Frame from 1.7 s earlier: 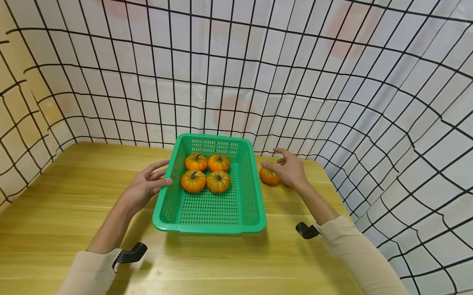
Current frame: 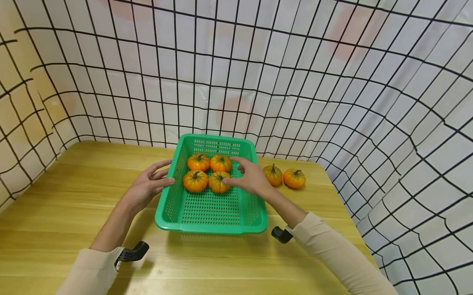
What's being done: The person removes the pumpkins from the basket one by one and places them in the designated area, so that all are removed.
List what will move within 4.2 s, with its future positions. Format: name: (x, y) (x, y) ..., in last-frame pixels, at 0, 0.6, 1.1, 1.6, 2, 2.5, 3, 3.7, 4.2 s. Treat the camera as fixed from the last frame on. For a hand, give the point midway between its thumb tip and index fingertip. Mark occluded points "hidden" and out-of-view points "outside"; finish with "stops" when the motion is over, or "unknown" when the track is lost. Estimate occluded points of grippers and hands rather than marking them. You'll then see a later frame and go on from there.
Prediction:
right hand: (230, 169) (223, 173) (222, 174) (222, 175) stops

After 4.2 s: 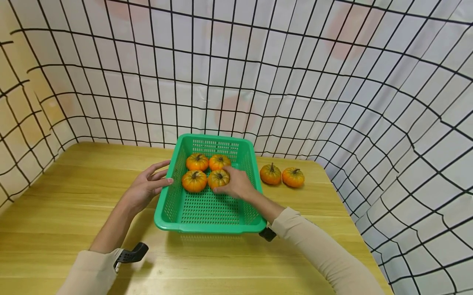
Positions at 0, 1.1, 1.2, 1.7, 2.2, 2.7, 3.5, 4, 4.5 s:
small orange pumpkin: (219, 180) (225, 172) (226, 171) (235, 165) (242, 163) (256, 162) (273, 169) (277, 178) (277, 186)
right hand: (222, 178) (227, 171) (229, 169) (237, 164) (244, 161) (258, 161) (275, 168) (279, 176) (279, 184)

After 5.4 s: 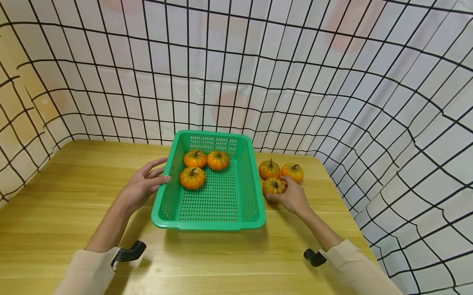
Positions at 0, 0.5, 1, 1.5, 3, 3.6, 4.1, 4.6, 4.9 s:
right hand: (277, 186) (278, 186) (278, 187) (278, 186) (278, 184) (281, 174) (278, 165) (268, 159) (260, 156)

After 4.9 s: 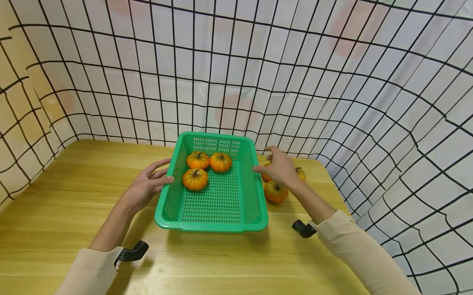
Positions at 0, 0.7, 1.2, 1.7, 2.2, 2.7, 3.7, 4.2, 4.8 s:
right hand: (263, 158) (237, 154) (223, 155) (210, 157) (202, 158) (200, 164) (197, 174) stops

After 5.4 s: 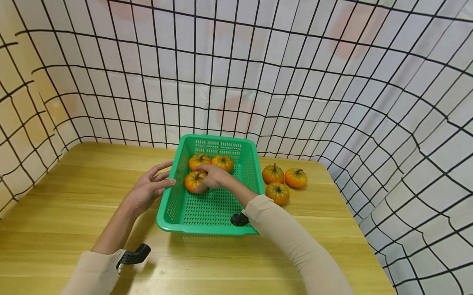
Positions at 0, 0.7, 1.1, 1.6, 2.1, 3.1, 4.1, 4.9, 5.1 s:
small orange pumpkin: (197, 182) (197, 182) (197, 182) (197, 182) (199, 181) (234, 163) (274, 167) (300, 179) (303, 184)
right hand: (197, 179) (198, 180) (198, 180) (198, 180) (200, 178) (234, 161) (275, 164) (300, 175) (303, 179)

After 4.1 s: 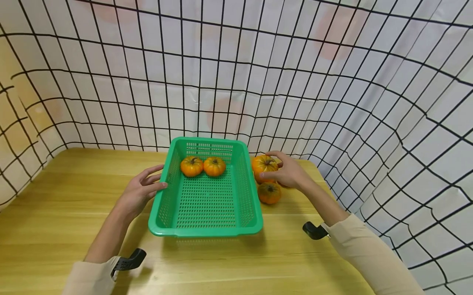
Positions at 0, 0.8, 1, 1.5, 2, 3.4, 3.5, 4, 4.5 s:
small orange pumpkin: (265, 167) (291, 178) (293, 182) (294, 190) (294, 194) stops
right hand: (266, 164) (290, 174) (294, 178) (294, 185) (294, 190) (294, 191) (294, 191) (294, 191) (294, 178)

